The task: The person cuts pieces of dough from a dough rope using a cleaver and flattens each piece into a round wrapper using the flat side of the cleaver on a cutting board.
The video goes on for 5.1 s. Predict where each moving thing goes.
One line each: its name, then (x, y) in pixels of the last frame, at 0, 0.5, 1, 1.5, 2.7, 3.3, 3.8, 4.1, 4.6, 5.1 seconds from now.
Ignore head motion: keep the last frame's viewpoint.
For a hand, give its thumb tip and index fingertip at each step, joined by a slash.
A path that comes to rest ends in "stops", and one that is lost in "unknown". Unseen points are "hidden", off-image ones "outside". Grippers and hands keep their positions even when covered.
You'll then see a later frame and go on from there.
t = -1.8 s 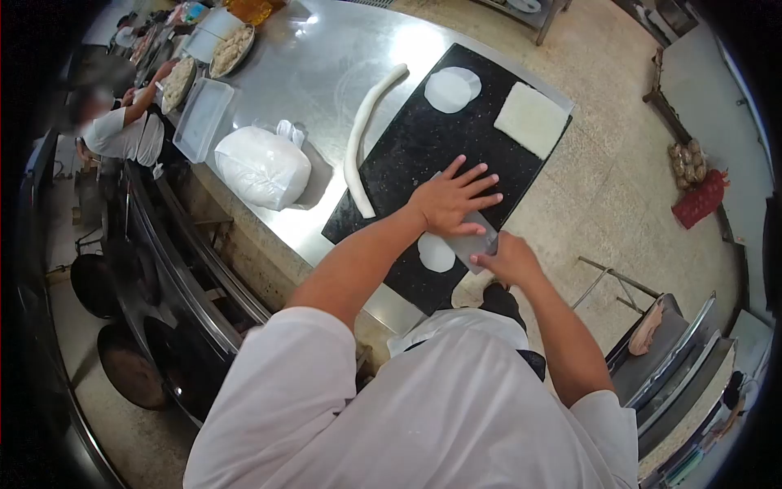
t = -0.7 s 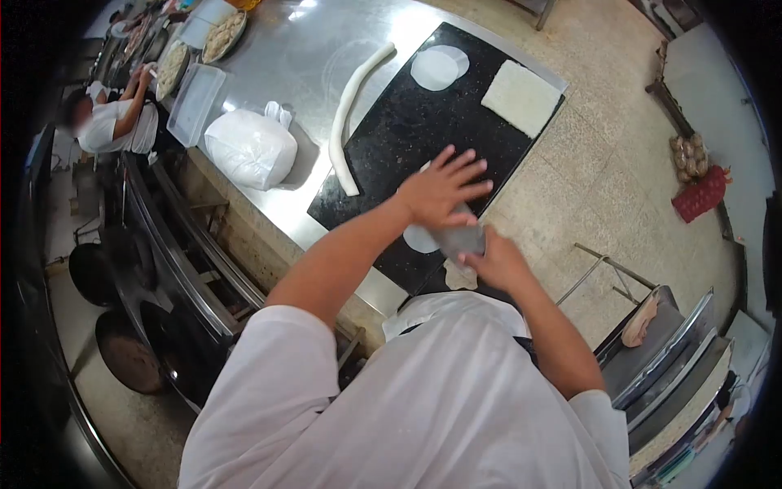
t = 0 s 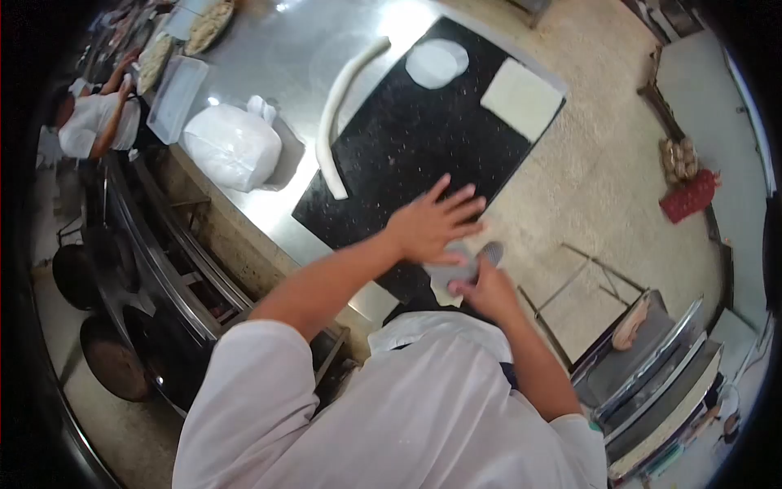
steel cleaver with black handle: (450, 264) (468, 279) (412, 211) (493, 187) (405, 268) (527, 117) (445, 257) (449, 270) (446, 270) (445, 266)
white dough wrapper piece: (412, 246) (412, 248) (414, 237) (427, 66) stops
left hand: (460, 260)/(482, 224) (459, 236)/(432, 221) (415, 230)/(414, 218) (407, 76)/(391, 66) (342, 251)/(335, 254) (468, 237)/(474, 199) (460, 245)/(473, 206) (457, 276)/(479, 242) (464, 271)/(480, 235) (463, 256)/(475, 222)
right hand: (453, 281)/(475, 263) (469, 314)/(492, 302) (448, 248)/(461, 233) (533, 222)/(543, 215) (451, 296)/(457, 292) (537, 141)/(532, 156) (459, 258)/(470, 259) (462, 297)/(470, 271) (457, 295)/(474, 267) (458, 289)/(475, 263)

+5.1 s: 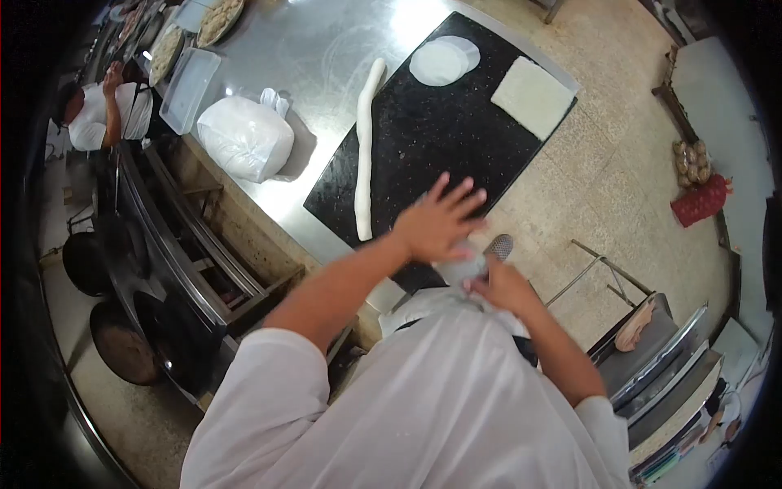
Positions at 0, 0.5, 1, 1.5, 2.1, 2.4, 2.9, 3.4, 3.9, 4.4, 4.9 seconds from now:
steel cleaver with black handle: (452, 259) (457, 256) (484, 206) (475, 203) (503, 188) (545, 102) (399, 236) (436, 259) (536, 118) (452, 243) (462, 232)
white dough wrapper piece: hidden (425, 251) (425, 251) (409, 236) (433, 62) stops
white dough wrapper piece: hidden hidden hidden hidden hidden hidden (343, 228) (368, 232) (395, 237) (426, 242) (426, 242)
left hand: (470, 251)/(482, 217) (475, 246)/(488, 205) (502, 185)/(500, 132) (422, 216)/(418, 206) (413, 62)/(405, 54) (404, 179)/(387, 158) (367, 231)/(352, 228) (366, 244)/(360, 239) (472, 229)/(477, 192) (469, 221)/(481, 186) (479, 228)/(494, 190)
right hand: (464, 282)/(482, 258) (467, 273)/(485, 248) (485, 237)/(512, 219) (492, 250)/(509, 240) (536, 231)/(544, 221) (546, 145)/(544, 151) (435, 265)/(439, 260) (476, 293)/(481, 284) (545, 143)/(538, 156) (464, 243)/(474, 244) (474, 253)/(493, 237)

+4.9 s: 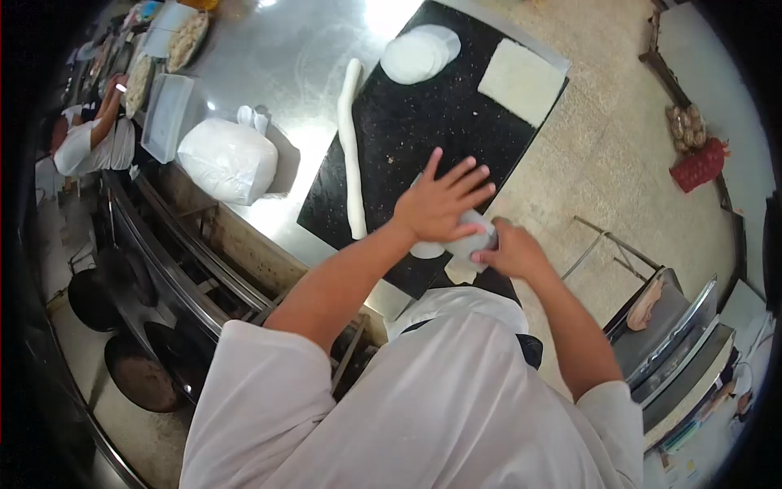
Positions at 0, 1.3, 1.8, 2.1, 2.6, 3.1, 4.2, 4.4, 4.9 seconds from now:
steel cleaver with black handle: (462, 231) (461, 252) (484, 195) (478, 291) (444, 260) (550, 100) (464, 255) (567, 177) (446, 275)
white dough wrapper piece: (426, 247) (426, 247) (426, 247) (413, 248) (426, 232) (407, 67) stops
left hand: (479, 226)/(490, 185) (477, 236)/(490, 194) (500, 181)/(502, 132) (441, 230)/(427, 214) (422, 211)/(423, 195) (400, 134)/(379, 109) (400, 264)/(391, 261) (453, 243)/(455, 207) (466, 249)/(474, 209)
right hand: (476, 252)/(495, 231) (468, 274)/(484, 246) (488, 232)/(513, 209) (494, 331)/(514, 308) (463, 270)/(474, 249) (548, 145)/(547, 150) (500, 297)/(504, 285) (568, 233)/(561, 232) (467, 282)/(472, 266)

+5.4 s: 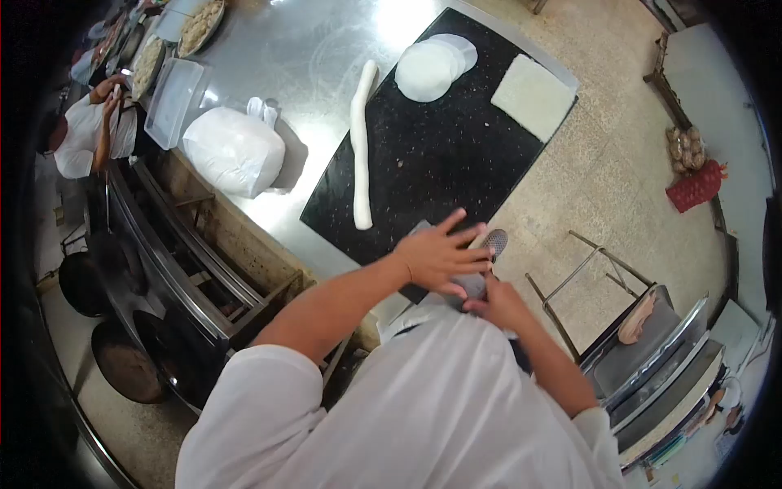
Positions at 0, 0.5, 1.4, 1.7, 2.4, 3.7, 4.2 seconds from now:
steel cleaver with black handle: (453, 273) (460, 273) (462, 240) (479, 233) (483, 214) (537, 151) (450, 197)
left hand: (463, 275)/(484, 242) (474, 283)/(492, 250) (484, 227)/(494, 190) (500, 227)/(514, 192) (501, 194)/(505, 147) (411, 145)/(388, 120) (364, 222)/(349, 217)
right hand: (464, 299)/(481, 277) (470, 296)/(489, 268) (473, 267)/(494, 240) (489, 261)/(513, 235) (491, 236)/(517, 217) (558, 193)/(563, 197) (482, 236)/(487, 232)

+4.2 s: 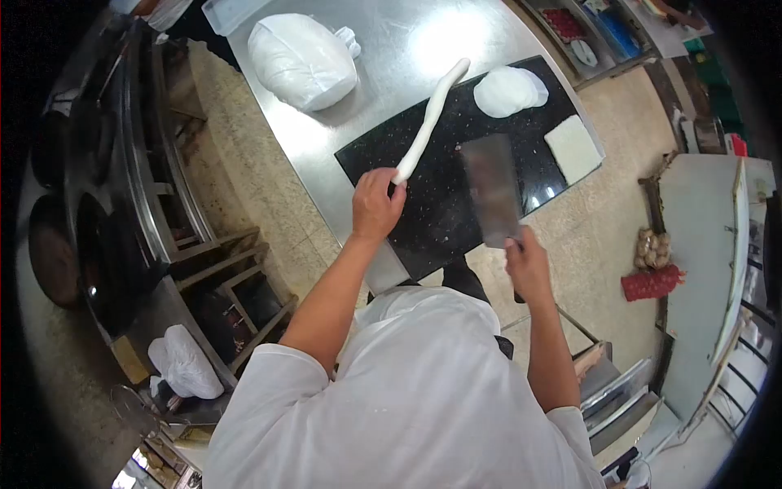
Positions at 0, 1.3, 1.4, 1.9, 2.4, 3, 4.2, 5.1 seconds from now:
steel cleaver with black handle: (492, 192) (552, 186) (498, 242) (474, 250) (469, 246) (469, 271) (499, 232) (449, 207)
white dough wrapper piece: hidden hidden hidden (477, 226) (477, 226) (477, 226) (477, 226) (457, 226)
left hand: (404, 182)/(393, 171) (500, 229)/(510, 197) (501, 240)/(515, 207) (501, 238)/(520, 205) (487, 244)/(510, 222) (489, 268)/(507, 247) (513, 234)/(535, 209) (459, 217)/(461, 204)
right hand: (509, 234)/(511, 233) (550, 212)/(544, 221) (503, 259)/(503, 263) (483, 264)/(492, 254) (469, 276)/(489, 258) (469, 293)/(492, 274) (496, 257)/(517, 243) (466, 253)/(481, 244)

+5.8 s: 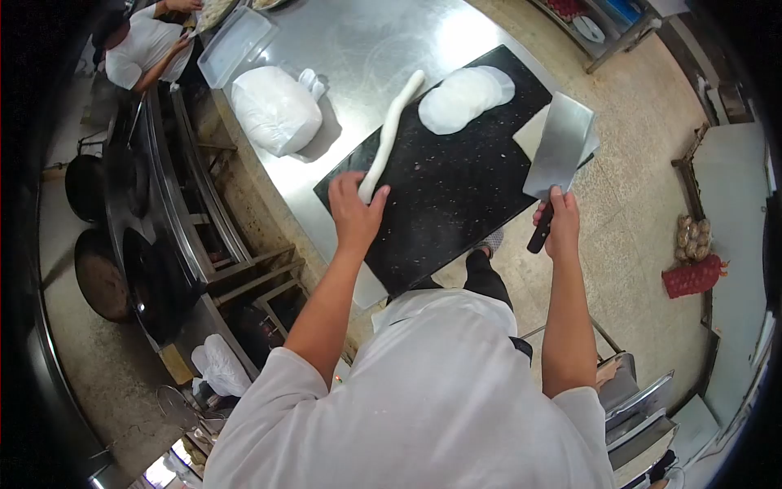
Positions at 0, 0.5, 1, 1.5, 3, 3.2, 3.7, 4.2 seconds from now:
steel cleaver with black handle: (560, 149) (374, 206) (446, 267) (552, 167) (466, 242) (449, 275) (453, 267) (455, 261)
white dough wrapper piece: hidden (344, 198) hidden hidden (422, 256) stops
left hand: (384, 183)/(369, 171) (359, 198)/(351, 187) (384, 244)/(380, 237) (470, 248)/(483, 213) (483, 237)/(503, 208) (466, 263)/(488, 233) (477, 253)/(496, 221) (481, 251)/(505, 217)
right hand: (555, 184)/(549, 192) (409, 242)/(416, 237) (466, 309)/(475, 308) (551, 194)/(544, 203) (468, 268)/(497, 247) (452, 295)/(478, 275) (454, 289)/(478, 268) (458, 287)/(482, 270)

